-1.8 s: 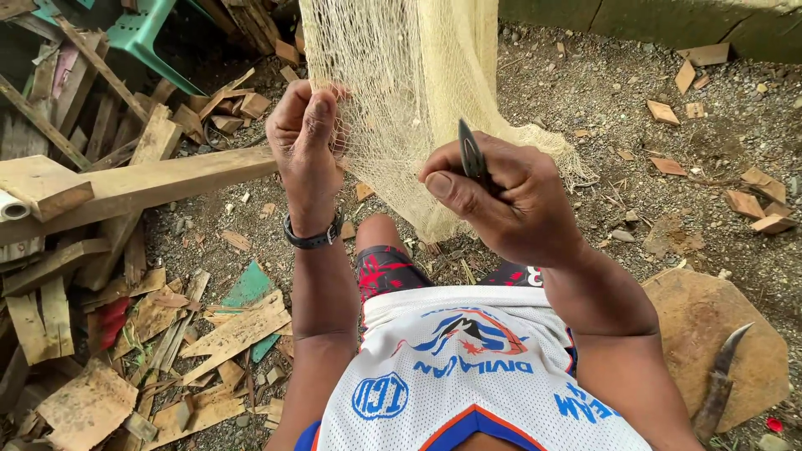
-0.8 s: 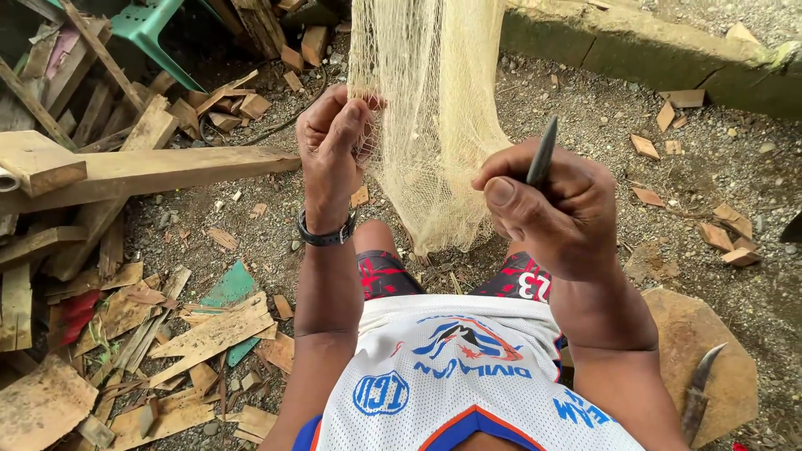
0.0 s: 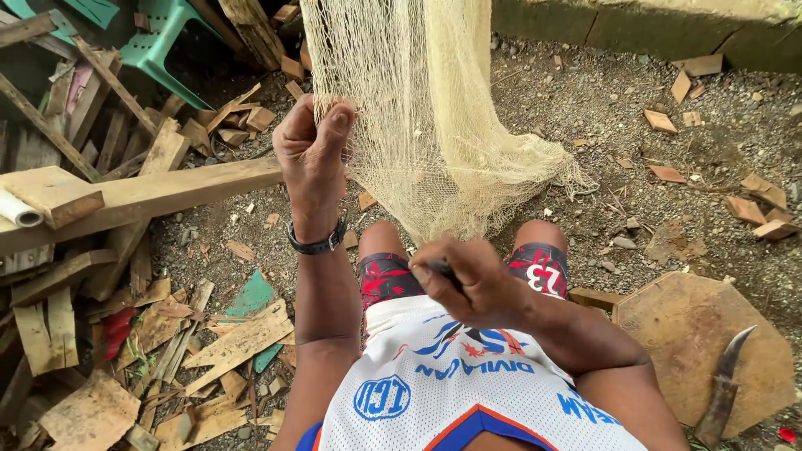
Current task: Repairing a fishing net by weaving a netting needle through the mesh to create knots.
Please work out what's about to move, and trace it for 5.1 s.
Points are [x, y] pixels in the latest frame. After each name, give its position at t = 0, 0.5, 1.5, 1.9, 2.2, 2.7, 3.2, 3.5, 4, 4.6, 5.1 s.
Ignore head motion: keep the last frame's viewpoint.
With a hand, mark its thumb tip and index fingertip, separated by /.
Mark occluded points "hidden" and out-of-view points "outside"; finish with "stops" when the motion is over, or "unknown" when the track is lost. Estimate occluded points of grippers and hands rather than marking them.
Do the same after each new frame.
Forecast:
cream fishing net: [420, 119] [425, 112] [433, 107] [424, 125] [419, 136] [408, 61] [411, 94] [415, 104] [409, 101] [421, 78] [426, 119]
gray netting needle: [441, 268] [406, 276] [354, 251] [424, 92] [409, 102] [377, 136] [350, 208] [415, 245] [406, 122] [362, 135] [397, 250]
left hand: [344, 112]/[347, 112] [328, 116]/[337, 102] [363, 126]/[372, 117] [348, 128]/[366, 120] [346, 128]/[364, 119] [354, 133]/[378, 128] [349, 123]/[367, 115] [340, 121]/[358, 112] [341, 122]/[358, 114] [359, 130]/[373, 121] [350, 120]/[366, 114]
right hand: [423, 265]/[414, 272] [399, 280]/[382, 277] [377, 258]/[343, 227] [440, 95]/[436, 79] [428, 100]/[421, 89] [416, 125]/[391, 126] [356, 231]/[337, 234] [411, 250]/[404, 255] [427, 131]/[419, 113] [386, 161]/[380, 123] [395, 296]/[388, 295]

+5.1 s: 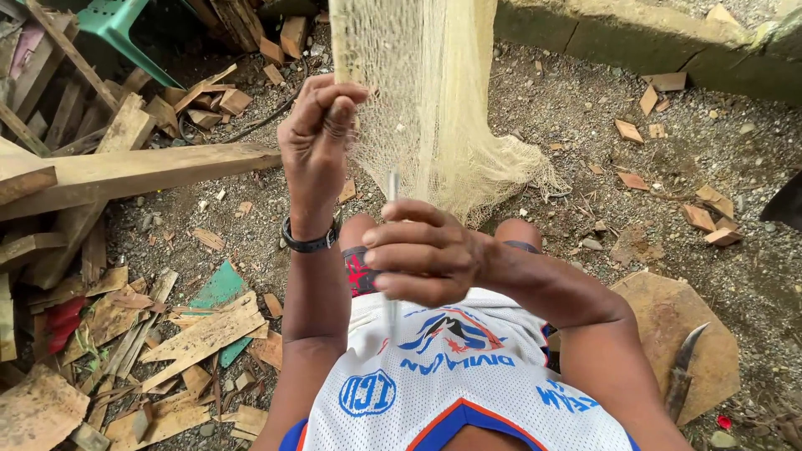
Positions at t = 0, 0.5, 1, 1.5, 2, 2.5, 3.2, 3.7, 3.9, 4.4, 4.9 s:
cream fishing net: [426, 106] [418, 103] [412, 112] [422, 102] [421, 110] [416, 106] [415, 120] [418, 92] [416, 94] [434, 120] [417, 126]
gray netting needle: [392, 238] [532, 166] [504, 93] [422, 151] [442, 188] [484, 135] [500, 105] [507, 133] [494, 143] [323, 257] [417, 108]
left hand: [348, 102]/[364, 97] [343, 101]/[352, 84] [346, 122]/[355, 99] [354, 125]/[357, 96] [358, 125]/[363, 101] [370, 127]/[374, 103] [374, 122]/[377, 107] [375, 117]/[384, 102] [379, 113]/[388, 98] [379, 113]/[389, 79] [352, 102]/[381, 82]
right hand: [389, 285]/[383, 283] [538, 179]/[545, 161] [488, 125]/[491, 108] [403, 175]/[397, 131] [406, 200]/[400, 189] [427, 163]/[417, 151] [426, 135]/[427, 147] [440, 167]/[439, 159] [430, 175]/[431, 171] [337, 276]/[312, 237] [431, 127]/[425, 102]

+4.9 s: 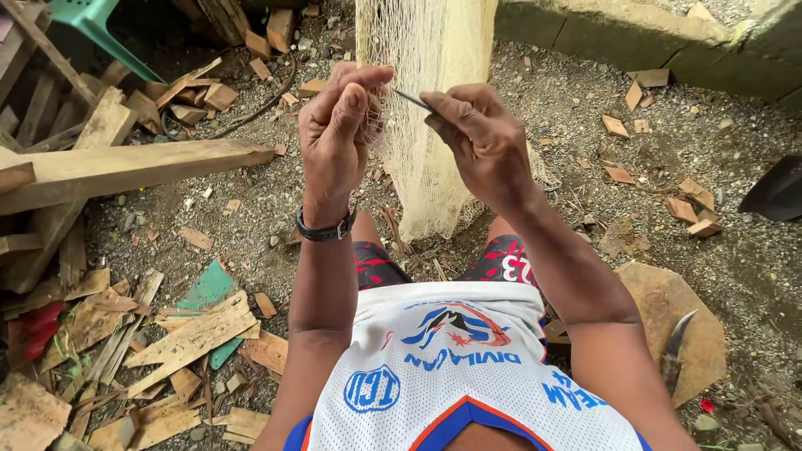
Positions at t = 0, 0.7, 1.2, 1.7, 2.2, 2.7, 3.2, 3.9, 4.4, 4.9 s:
cream fishing net: [420, 119] [425, 77] [429, 94] [428, 113] [430, 114] [419, 95] [418, 88] [403, 103] [402, 119] [415, 166]
gray netting needle: [417, 101] [408, 100] [407, 123] [493, 69] [533, 60] [401, 208] [393, 203] [429, 50] [402, 71] [358, 96]
left hand: [355, 94]/[383, 74] [373, 96]/[404, 82] [386, 102]/[408, 75] [387, 105]/[387, 77] [378, 110]/[385, 89] [346, 102]/[350, 85] [342, 118]/[338, 105] [359, 124]/[349, 113] stops
right hand: [431, 121]/[427, 95] [433, 115]/[432, 95] [413, 132]/[408, 121] [457, 82]/[458, 59] [493, 78]/[489, 87] [393, 214]/[383, 206] [408, 205]/[372, 175] [420, 46]/[417, 49] [395, 67]/[408, 62] [340, 115]/[320, 99]

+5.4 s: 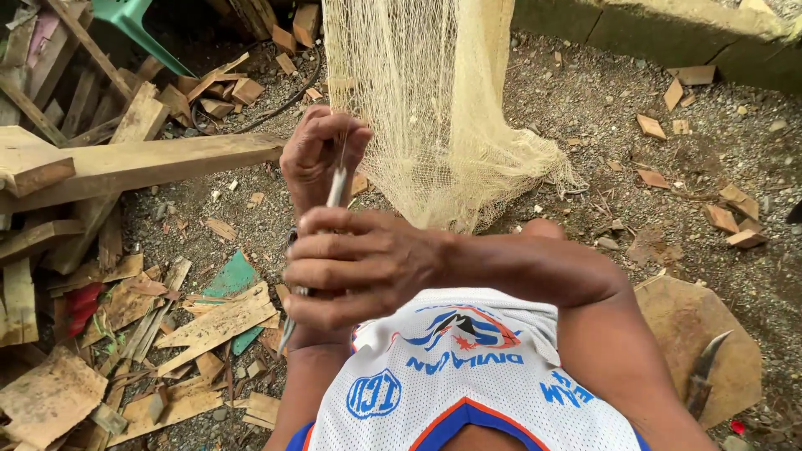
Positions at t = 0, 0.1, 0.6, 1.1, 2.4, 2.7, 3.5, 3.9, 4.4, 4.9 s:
cream fishing net: [429, 119] [427, 123] [432, 125] [436, 116] [429, 75] [416, 98] [390, 137] [392, 104] [402, 114] [409, 119]
gray netting needle: [320, 238] [327, 272] [292, 372] [397, 203] [380, 125] [455, 125] [417, 103] [426, 129] [453, 148] [429, 197]
left hand: [371, 131]/[359, 135] [365, 132]/[357, 129] [367, 138]/[356, 134] [332, 141]/[365, 136] [351, 137]/[374, 132] [357, 128]/[376, 125] [337, 134]/[345, 131] [336, 121]/[338, 118] [343, 133]/[342, 131] [357, 151]/[355, 147]
right hand: [309, 309]/[287, 308] [311, 308]/[294, 317] [311, 364]/[291, 359] [406, 215]/[384, 195] [387, 140]/[390, 105] [468, 136]/[461, 121] [391, 116]/[390, 95] [402, 131]/[401, 135] [422, 151]/[420, 154] [413, 198]/[399, 196]

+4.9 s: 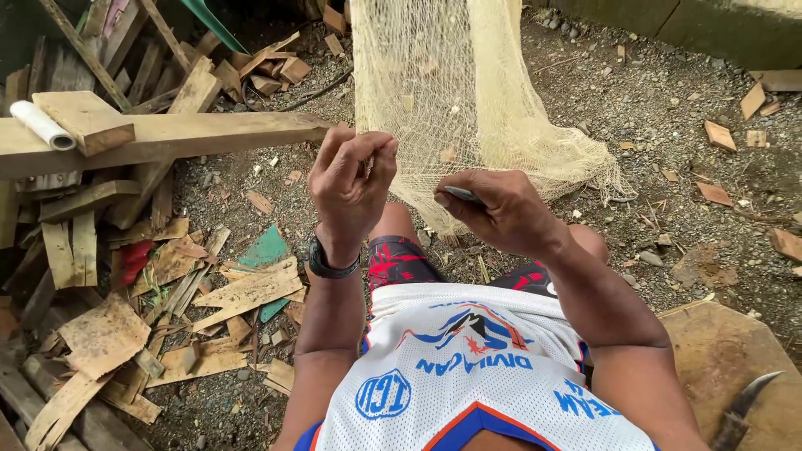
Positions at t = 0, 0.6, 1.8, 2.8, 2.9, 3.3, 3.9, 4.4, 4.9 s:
cream fishing net: [449, 113] [469, 116] [481, 75] [527, 74] [531, 71] [530, 83] [509, 70] [515, 103] [512, 103]
gray netting needle: [461, 194] [489, 240] [585, 189] [429, 202] [430, 204] [417, 202] [506, 101] [516, 77] [511, 69]
left hand: [392, 141]/[390, 138] [409, 158]/[401, 153] [435, 122]/[434, 122] [482, 78]/[473, 67] [471, 77]/[463, 67] [440, 101]/[470, 95] [436, 83]/[455, 77] [465, 77]/[476, 73] [465, 51]/[471, 61]
right hand: [445, 194]/[430, 191] [455, 238]/[443, 234] [533, 198]/[515, 202] [416, 209]/[410, 180] [418, 212]/[410, 176] [414, 216]/[398, 167] [522, 127]/[529, 80] [534, 92]/[540, 80] [539, 87]/[543, 74]

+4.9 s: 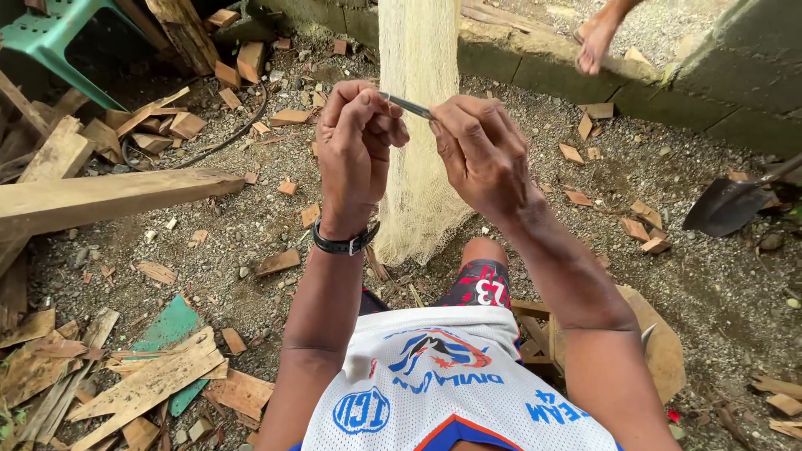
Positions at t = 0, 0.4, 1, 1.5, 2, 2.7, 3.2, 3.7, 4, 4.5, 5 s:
cream fishing net: [417, 135] [432, 191] [440, 130] [442, 126] [433, 131] [403, 140] [424, 144] [420, 139] [419, 139] [424, 141] [443, 134]
gray netting needle: [411, 108] [395, 78] [501, 29] [443, 75] [420, 88] [408, 97] [409, 101] [415, 98] [416, 97] [428, 100] [449, 101]
left hand: [370, 95]/[377, 103] [400, 80]/[407, 83] [410, 62]/[418, 75] [381, 72]/[393, 80] [367, 78]/[379, 86] [364, 85]/[373, 93] [361, 88]/[372, 97] [367, 86]/[378, 95] [373, 90]/[384, 97] [379, 85]/[390, 93] [396, 77]/[403, 87]
right hand: [436, 121]/[437, 110] [412, 96]/[413, 63] [516, 38]/[510, 17] [459, 84]/[459, 68] [435, 99]/[430, 82] [424, 105]/[419, 91] [426, 110]/[420, 95] [430, 106]/[427, 92] [433, 106]/[429, 101] [444, 108]/[439, 94] [462, 114]/[462, 92]

